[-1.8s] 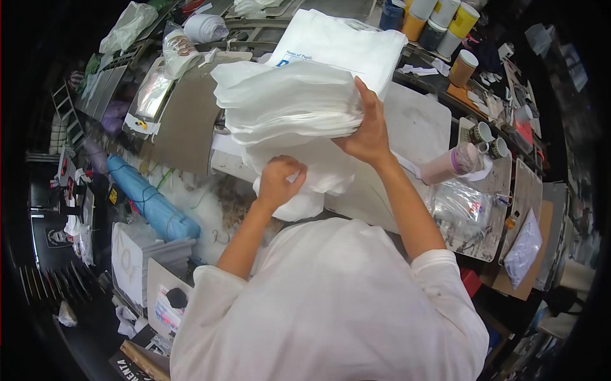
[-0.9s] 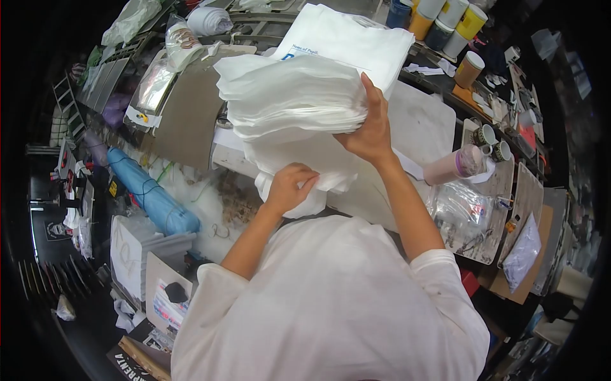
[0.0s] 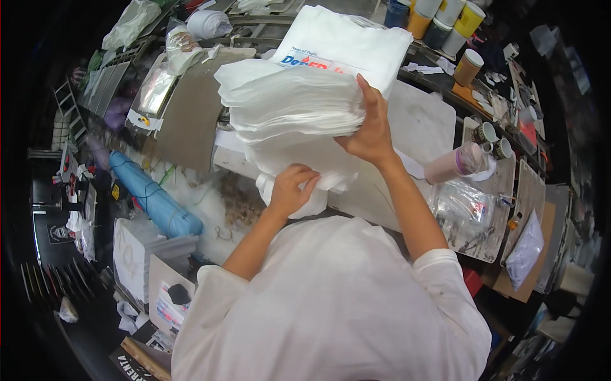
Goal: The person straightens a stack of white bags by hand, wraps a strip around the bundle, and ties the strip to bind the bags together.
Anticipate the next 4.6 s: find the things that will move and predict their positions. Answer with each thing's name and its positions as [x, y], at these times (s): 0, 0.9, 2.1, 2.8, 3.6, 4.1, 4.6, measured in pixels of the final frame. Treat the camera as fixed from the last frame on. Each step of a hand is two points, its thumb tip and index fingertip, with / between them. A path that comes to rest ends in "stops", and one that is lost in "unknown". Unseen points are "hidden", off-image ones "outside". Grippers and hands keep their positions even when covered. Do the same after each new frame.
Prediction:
left hand: [320, 180]/[316, 173] [320, 182]/[315, 172] [308, 138]/[308, 137] [316, 173]/[318, 167] [309, 154]/[308, 151] [327, 174]/[318, 162] [313, 161]/[311, 161]
right hand: [336, 129]/[360, 76] [333, 129]/[360, 77] [333, 143]/[355, 88] [336, 131]/[354, 81] [340, 126]/[356, 68] [338, 127]/[360, 73] [337, 128]/[361, 73]

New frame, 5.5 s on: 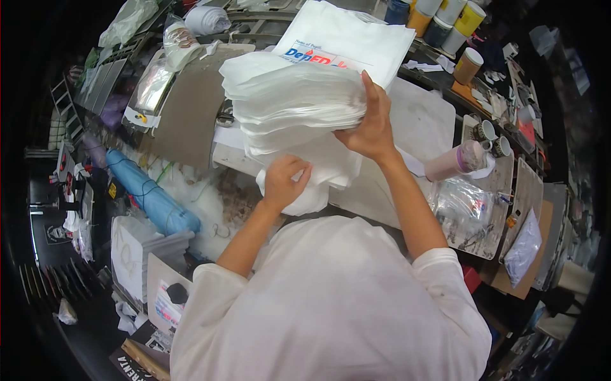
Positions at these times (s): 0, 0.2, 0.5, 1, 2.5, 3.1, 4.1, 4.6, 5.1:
stack of white printed bags: [313, 88] [313, 90] [315, 89] [314, 90] [313, 90] [314, 88] [325, 90] stops
left hand: [311, 170]/[307, 166] [309, 128]/[306, 129] [317, 179]/[312, 174] [313, 184]/[302, 171] [306, 159]/[305, 156] [307, 152]/[306, 151] [300, 152]/[302, 143] [302, 150]/[305, 140] [323, 165]/[328, 143]
right hand: [336, 127]/[366, 72] [337, 140]/[363, 84] [339, 139]/[359, 85] [337, 132]/[360, 79] unknown

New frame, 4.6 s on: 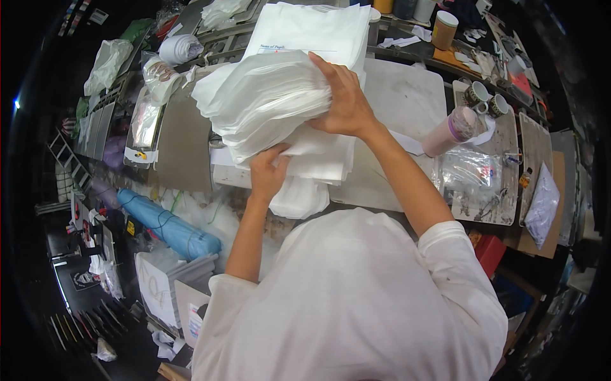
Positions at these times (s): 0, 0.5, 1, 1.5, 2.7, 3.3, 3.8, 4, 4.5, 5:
stack of white printed bags: [290, 93] [294, 92] [298, 93] [298, 94] [292, 115] [289, 117] [285, 120] [282, 126] [284, 119] [284, 118]
left hand: [286, 157]/[287, 147] [311, 167]/[310, 144] [304, 155]/[300, 141] [305, 152]/[298, 141] [300, 193]/[295, 190] [303, 200]/[295, 196] [277, 179]/[271, 174] [274, 185]/[265, 182] [306, 198]/[293, 194] [297, 199]/[292, 195]
right hand: [313, 118]/[312, 56] [315, 118]/[314, 59] [320, 127]/[317, 72] [325, 132]/[323, 78] [340, 209]/[340, 198] [343, 211]/[345, 200] [317, 193]/[313, 181] [293, 185]/[290, 176] [284, 175]/[284, 169] [282, 178]/[276, 177]

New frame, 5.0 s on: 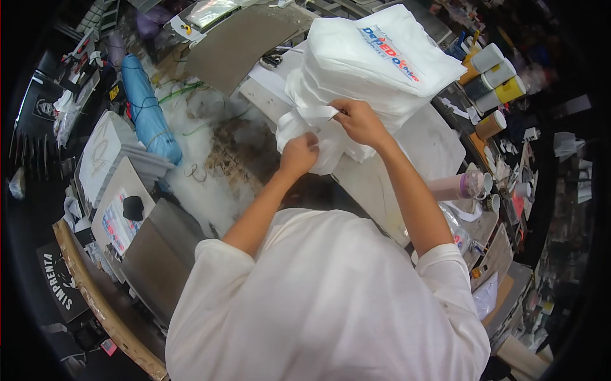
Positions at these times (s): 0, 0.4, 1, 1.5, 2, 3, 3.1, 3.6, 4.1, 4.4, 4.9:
left hand: [317, 147]/[314, 141] [305, 115]/[305, 111] [328, 149]/[320, 138] [314, 135]/[310, 130] [311, 151]/[308, 135] [310, 126]/[310, 119] [316, 113]/[314, 107] [328, 154]/[320, 143] [315, 132]/[309, 123] [329, 116]/[323, 107] [325, 149]/[317, 143]
right hand: [337, 114]/[329, 110] [327, 119]/[329, 114] [324, 118]/[330, 116] [325, 113]/[331, 113] [324, 114]/[330, 115] [321, 113]/[329, 110] [320, 114]/[327, 110] [331, 105]/[331, 103] [332, 105]/[333, 106] [329, 117]/[333, 105] [337, 104]/[335, 100]

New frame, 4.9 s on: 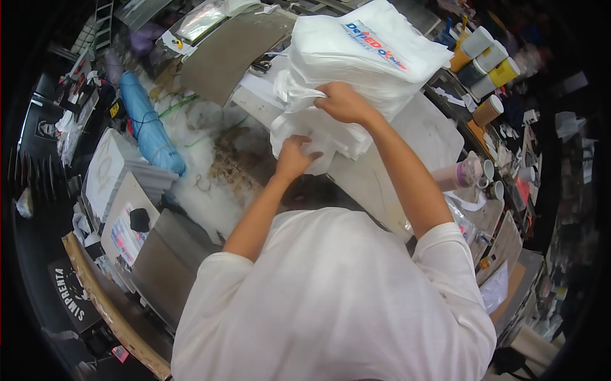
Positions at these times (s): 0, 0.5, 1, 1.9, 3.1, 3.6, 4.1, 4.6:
left hand: [316, 149]/[307, 144] [307, 134]/[302, 134] [309, 111]/[304, 110] [314, 148]/[308, 144] [299, 111]/[293, 107] [318, 142]/[308, 133] [306, 123]/[301, 115] [308, 107]/[306, 101]
right hand: [319, 104]/[318, 101] [320, 99]/[314, 96] [319, 98]/[316, 93] [315, 116]/[315, 100] [312, 106]/[311, 91] [315, 103]/[314, 85] [315, 104]/[314, 89] [317, 102]/[316, 83]

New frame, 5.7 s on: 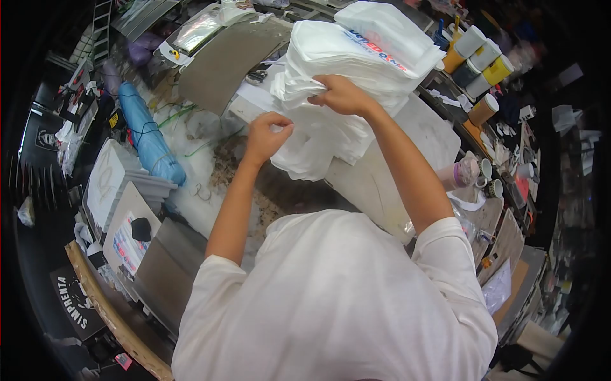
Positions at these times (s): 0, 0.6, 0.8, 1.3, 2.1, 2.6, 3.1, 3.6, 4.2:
stack of white printed bags: [348, 74] [350, 75] [350, 75] [350, 75] [354, 77] [347, 83] [355, 81] [358, 80] [360, 78]
left hand: [289, 127]/[287, 122] [312, 142]/[306, 134] [315, 146]/[310, 138] [300, 108]/[297, 109] [328, 117]/[337, 120] [341, 147]/[338, 128] [335, 143]/[327, 119] [335, 123]/[330, 118] [341, 143]/[333, 122]
right hand: [312, 101]/[312, 88] [312, 102]/[312, 89] [312, 102]/[311, 90] [313, 103]/[312, 88] [322, 117]/[320, 96] [355, 161]/[355, 151] [360, 161]/[352, 142] [363, 148]/[360, 144] [369, 125]/[366, 120]

